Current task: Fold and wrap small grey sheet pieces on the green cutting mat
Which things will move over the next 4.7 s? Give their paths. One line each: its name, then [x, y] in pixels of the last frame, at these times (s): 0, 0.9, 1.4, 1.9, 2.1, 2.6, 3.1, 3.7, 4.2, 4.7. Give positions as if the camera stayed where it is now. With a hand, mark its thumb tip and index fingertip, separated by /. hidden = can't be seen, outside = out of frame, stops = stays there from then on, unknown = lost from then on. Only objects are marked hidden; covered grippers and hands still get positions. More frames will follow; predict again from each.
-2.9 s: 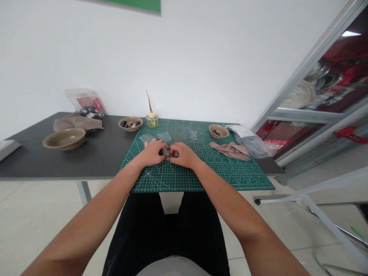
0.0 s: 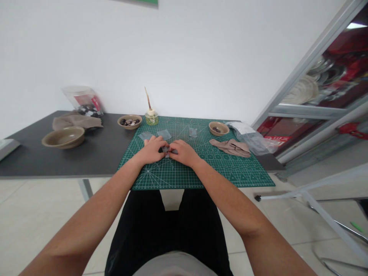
small grey-brown sheet piece: [167, 151] [167, 151] [167, 151] [167, 151] [168, 151] [169, 151] [169, 152] [171, 150] [170, 150] [172, 141]
left hand: [166, 153]/[167, 151] [166, 154]/[167, 150] [167, 154]/[168, 150] [167, 153]/[168, 150] [166, 154]/[168, 149] [166, 153]/[168, 150] [166, 154]/[168, 150] [169, 152]/[170, 151] [161, 142]/[163, 140] [167, 145]/[161, 149]
right hand: [168, 154]/[170, 154] [168, 155]/[171, 154] [169, 154]/[171, 154] [169, 154]/[171, 154] [170, 155]/[172, 154] [169, 155]/[171, 154] [170, 155]/[170, 154] [170, 156]/[170, 146] [170, 155]/[173, 145] [171, 148]/[173, 140]

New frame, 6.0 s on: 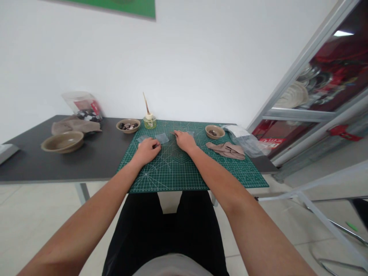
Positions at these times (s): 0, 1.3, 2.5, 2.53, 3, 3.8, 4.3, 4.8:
small grey sheet piece: [162, 138] [157, 139] [159, 130] [160, 130] [167, 150] [159, 143] stops
left hand: [160, 146]/[159, 150] [146, 138]/[150, 136] [154, 140]/[154, 136] [155, 140]/[155, 135] [162, 149]/[162, 147] [161, 147]/[159, 148] stops
right hand: [177, 136]/[174, 132] [153, 143]/[160, 137] [164, 128]/[162, 125] [164, 129]/[163, 125] [170, 153]/[169, 149] [165, 149]/[158, 141] stops

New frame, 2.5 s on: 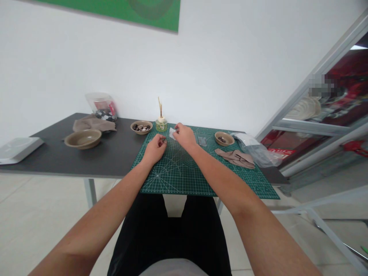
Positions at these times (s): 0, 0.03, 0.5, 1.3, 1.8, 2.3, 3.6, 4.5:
small grey sheet piece: [173, 133] [174, 134] [180, 154] [174, 146] stops
left hand: [166, 142]/[166, 139] [167, 143]/[167, 138] [173, 152]/[173, 150] [173, 151]/[170, 151] [171, 151]/[170, 150] [172, 150]/[170, 148] [173, 149]/[170, 147] [171, 151]/[170, 150]
right hand: [176, 132]/[174, 129] [177, 133]/[175, 129] [181, 156]/[179, 153] [176, 152]/[170, 144] [176, 153]/[169, 144] [177, 153]/[171, 143] stops

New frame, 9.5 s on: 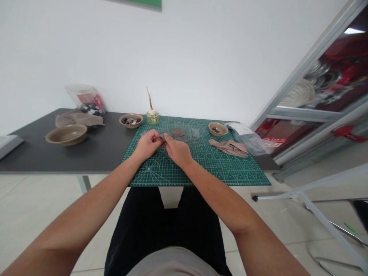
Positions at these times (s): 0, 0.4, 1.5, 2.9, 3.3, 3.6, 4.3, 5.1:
small grey sheet piece: [163, 138] [163, 138] [166, 137] [171, 139] stops
right hand: [168, 144]/[163, 134] [168, 144]/[163, 134] [170, 143]/[166, 133] [172, 140]/[171, 139] [169, 143]/[164, 139] [170, 141]/[165, 138] [167, 143]/[165, 140] [166, 143]/[166, 141]

